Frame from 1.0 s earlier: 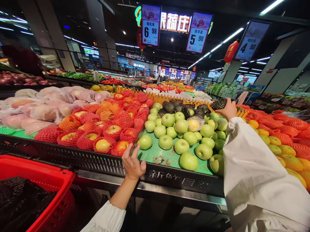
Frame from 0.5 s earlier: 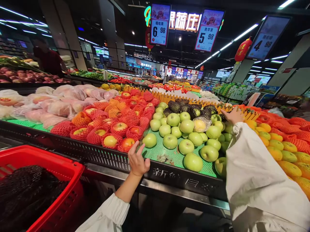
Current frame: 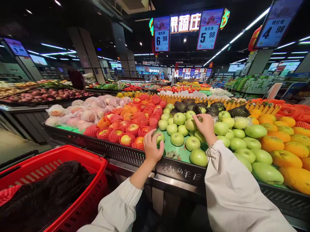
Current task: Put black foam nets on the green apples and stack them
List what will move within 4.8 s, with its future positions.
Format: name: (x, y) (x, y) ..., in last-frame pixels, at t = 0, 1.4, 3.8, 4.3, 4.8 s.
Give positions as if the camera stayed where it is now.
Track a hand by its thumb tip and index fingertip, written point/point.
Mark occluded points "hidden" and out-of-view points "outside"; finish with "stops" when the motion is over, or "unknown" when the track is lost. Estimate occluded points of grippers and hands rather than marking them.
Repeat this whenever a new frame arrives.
green apple: (192, 144) (168, 130) (165, 146) stops
left hand: (163, 138)/(161, 133) (172, 131)/(170, 125) unknown
right hand: (193, 115)/(194, 116) (181, 137)/(187, 136) (183, 127)/(186, 130) (183, 128)/(185, 130) (187, 119)/(188, 115)

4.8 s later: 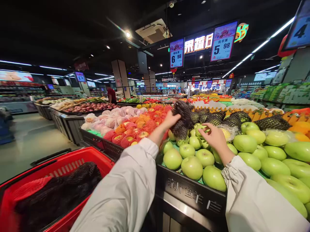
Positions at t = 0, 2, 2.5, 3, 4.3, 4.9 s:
bunch of black foam nets: (182, 119) (186, 127) (202, 119) (188, 124) (179, 123) (179, 123)
black foam net: hidden (212, 116) (213, 122) (202, 125) (204, 130) (207, 126)
green apple: hidden hidden hidden hidden (194, 136) (195, 127)
right hand: (198, 130)/(200, 126) (206, 120)/(207, 122) (216, 119)/(212, 116) (206, 128)/(205, 122) (203, 136)/(204, 133) (202, 133)/(200, 127)

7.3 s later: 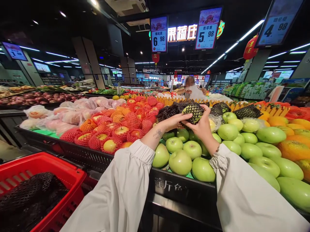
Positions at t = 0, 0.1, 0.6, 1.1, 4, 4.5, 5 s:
black foam net: (193, 113) (191, 115) (185, 123) (186, 119) (189, 124) stops
green apple: (192, 113) (189, 115) (185, 122) (186, 118) (189, 123) stops
black foam net: hidden hidden hidden hidden (184, 110) (189, 112) (193, 113)
left hand: (193, 115)/(192, 118) (193, 119)/(189, 116) (185, 132)/(186, 114) (186, 125)/(186, 110) (172, 106)/(172, 110) (175, 112)/(177, 112) (178, 119)/(180, 116)
right hand: (184, 120)/(199, 106) (181, 122)/(196, 108) (180, 136)/(189, 107) (186, 125)/(191, 111) (184, 116)/(189, 120) (199, 108)/(204, 112) (209, 104)/(202, 108)

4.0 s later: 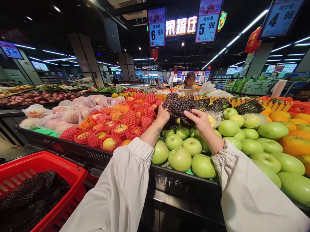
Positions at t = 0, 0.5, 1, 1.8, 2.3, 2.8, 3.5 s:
bunch of black foam nets: (172, 106) (168, 111) (161, 111) stops
black foam net: (183, 107) (189, 108) (193, 109) (187, 112) (196, 113) (198, 135) (201, 126)
green apple: (192, 146) (192, 146) (192, 146) (192, 146) (192, 146) (192, 147) (188, 130)
left hand: (171, 103)/(171, 107) (175, 109)/(176, 109) (178, 116)/(179, 113) (180, 113)/(178, 112) (186, 107)/(187, 116) (175, 94)/(186, 115) (177, 96)/(185, 115)
right hand: (183, 112)/(189, 117) (199, 104)/(204, 109) (210, 99)/(202, 104) (195, 112)/(196, 114) (197, 99)/(183, 104) (185, 137)/(191, 131) (183, 132)/(189, 123)

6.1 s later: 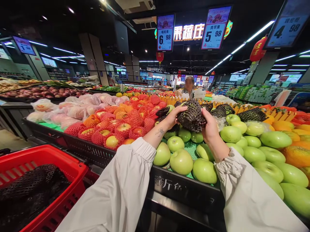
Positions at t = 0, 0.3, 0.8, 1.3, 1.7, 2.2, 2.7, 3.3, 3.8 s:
black foam net: (192, 116) (191, 117) (192, 118) (193, 117) (188, 115) (187, 120) (189, 119) (184, 107) (199, 114)
green apple: (191, 117) (191, 117) (192, 118) (192, 117) (190, 116) (187, 120) (189, 119) (187, 107) (201, 114)
left hand: (187, 107)/(188, 109) (188, 107)/(188, 110) (186, 105)/(188, 112) (189, 108)/(188, 113) (178, 100)/(177, 104) (183, 107)/(186, 107) (189, 103)/(191, 111) (186, 106)/(187, 106) (195, 128)/(194, 111)

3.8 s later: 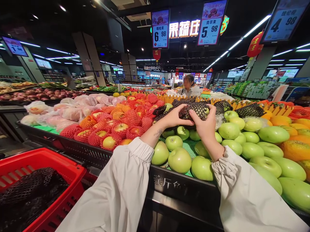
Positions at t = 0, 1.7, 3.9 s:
bunch of black foam nets: (161, 112) (161, 112) (172, 117)
black foam net: (196, 111) (192, 140) (192, 145)
green apple: (198, 111) (192, 138) (192, 144)
left hand: (193, 125)/(192, 108) (189, 144)/(195, 128) (165, 115)/(163, 108)
right hand: (191, 110)/(203, 105) (202, 152)/(202, 141) unknown

